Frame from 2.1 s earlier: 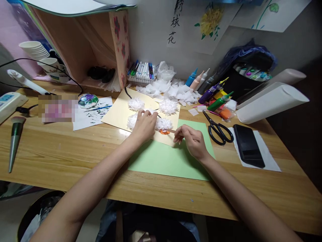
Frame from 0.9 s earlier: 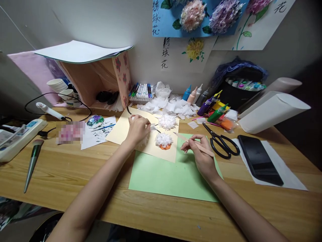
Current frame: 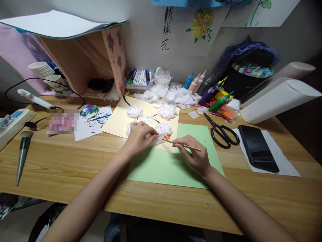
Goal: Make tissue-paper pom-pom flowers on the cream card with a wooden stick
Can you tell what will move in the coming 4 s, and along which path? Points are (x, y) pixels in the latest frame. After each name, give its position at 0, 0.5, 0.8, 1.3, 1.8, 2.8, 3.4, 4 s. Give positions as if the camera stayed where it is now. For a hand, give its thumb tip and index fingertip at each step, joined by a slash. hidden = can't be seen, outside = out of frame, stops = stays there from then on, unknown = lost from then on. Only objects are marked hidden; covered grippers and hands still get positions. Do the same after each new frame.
wooden stick: (182, 145) (178, 143) (176, 141) (177, 129) (191, 139) (217, 142) (190, 135) (188, 129)
white tissue square: (157, 141) (160, 140) (161, 136) (162, 134) hidden hidden hidden hidden
white tissue square: hidden hidden (155, 142) (155, 142) (155, 142) (180, 145) (172, 134) (171, 133)
left hand: (159, 135)/(158, 137) (159, 134)/(159, 135) (152, 127)/(155, 128) (152, 128)/(155, 126) (151, 134)/(150, 137) (172, 137)/(170, 139) (166, 130)/(166, 131) (152, 122)/(156, 117)
right hand: (177, 145)/(170, 143) (173, 145)/(166, 141) (171, 141)/(166, 139) (172, 128)/(168, 133) (185, 139)/(179, 138) (207, 137)/(200, 141) (186, 136)/(181, 136) (184, 127)/(180, 131)

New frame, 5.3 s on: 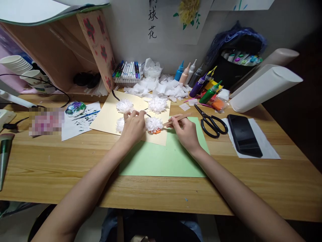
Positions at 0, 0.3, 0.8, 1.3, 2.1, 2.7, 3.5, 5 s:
wooden stick: (178, 119) (181, 120) (187, 123) (190, 124) (173, 132) (172, 125) (170, 134) (184, 125)
white tissue square: hidden hidden hidden (147, 121) (156, 130) (158, 128) hidden hidden
left hand: (142, 119)/(146, 115) (142, 119)/(146, 115) (141, 115)/(140, 118) (149, 118)/(148, 121) (154, 123)/(154, 125) (143, 119)/(147, 117) (144, 120)/(147, 118) (141, 109)/(140, 112)
right hand: (172, 118)/(169, 122) (179, 117)/(174, 123) (186, 119)/(178, 124) (188, 121)/(180, 125) (169, 132)/(163, 132) (166, 124)/(162, 129) (164, 134)/(159, 133) (180, 123)/(173, 128)

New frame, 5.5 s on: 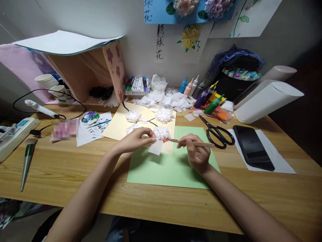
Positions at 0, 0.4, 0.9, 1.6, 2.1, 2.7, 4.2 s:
wooden stick: (191, 143) (173, 149) (167, 143) (170, 149) (171, 137) (168, 152) (167, 147)
white tissue square: (156, 147) (157, 145) (155, 141) (153, 144) (154, 140) hidden hidden
left hand: (157, 139)/(154, 142) (156, 136)/(154, 137) (146, 131)/(152, 128) stops
right hand: (186, 140)/(179, 142) (167, 149)/(161, 148) (165, 140)/(161, 143) (164, 148)/(158, 147) (167, 135)/(163, 139) (163, 151)/(157, 152) (161, 145)/(157, 145)

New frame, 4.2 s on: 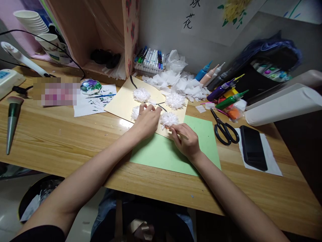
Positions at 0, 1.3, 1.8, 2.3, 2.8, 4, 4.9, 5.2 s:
wooden stick: (178, 133) (180, 130) (183, 122) (201, 138) (211, 133) (183, 138) (186, 131) (196, 132)
white tissue square: hidden (152, 104) (152, 104) (154, 105) (155, 105) (163, 129) (170, 124) hidden
left hand: (158, 114)/(160, 112) (157, 115)/(160, 112) (156, 115)/(160, 112) (152, 103)/(154, 102) (155, 102)/(154, 106) (161, 115)/(162, 115) (157, 116)/(162, 113) (151, 103)/(154, 99)
right hand: (171, 130)/(167, 130) (175, 128)/(170, 129) (179, 120)/(173, 125) (196, 133)/(189, 137) (206, 130)/(197, 136) (178, 137)/(172, 134) (180, 131)/(175, 132) (190, 129)/(183, 132)

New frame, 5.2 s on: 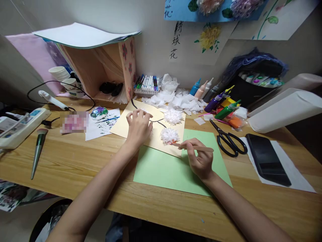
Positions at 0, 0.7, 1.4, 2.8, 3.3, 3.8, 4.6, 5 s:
wooden stick: (193, 147) (191, 147) (191, 145) (194, 142) (195, 142) (192, 146) (188, 141) (193, 149)
white tissue square: hidden hidden (160, 100) (157, 118) (158, 118) (166, 139) (166, 147) (167, 145)
left hand: (150, 122)/(152, 118) (142, 111)/(143, 114) (161, 103)/(161, 95) (157, 112)/(158, 111) (157, 112)/(158, 109) (168, 142)/(171, 138) (168, 144)/(172, 143) (169, 140)/(171, 140)
right hand: (187, 144)/(181, 148) (186, 144)/(180, 150) (188, 142)/(182, 148) (191, 140)/(185, 144) (193, 138)/(185, 142) (189, 143)/(183, 148) (182, 139)/(175, 144) (188, 147)/(182, 150)

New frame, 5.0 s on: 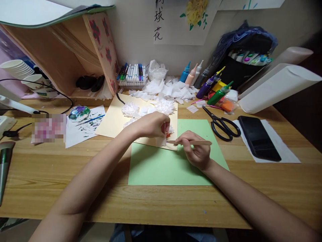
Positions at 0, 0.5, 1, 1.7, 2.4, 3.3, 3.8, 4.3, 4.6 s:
wooden stick: (189, 142) (181, 138) (179, 138) (187, 137) (191, 139) (192, 135) (188, 135) stops
white tissue square: (161, 140) (159, 133) (160, 135) hidden hidden hidden hidden hidden hidden
left hand: (162, 135)/(165, 134) (162, 122)/(163, 121) (151, 116)/(151, 117) (150, 115)/(154, 113) (144, 121)/(146, 122) (142, 112)/(142, 114) (147, 110)/(147, 110) (152, 116)/(152, 112) (152, 118)/(152, 118)
right hand: (183, 140)/(177, 144) (175, 137)/(170, 138) (172, 137)/(167, 138) (180, 135)/(175, 140) (185, 135)/(179, 143) (185, 133)/(178, 134) stops

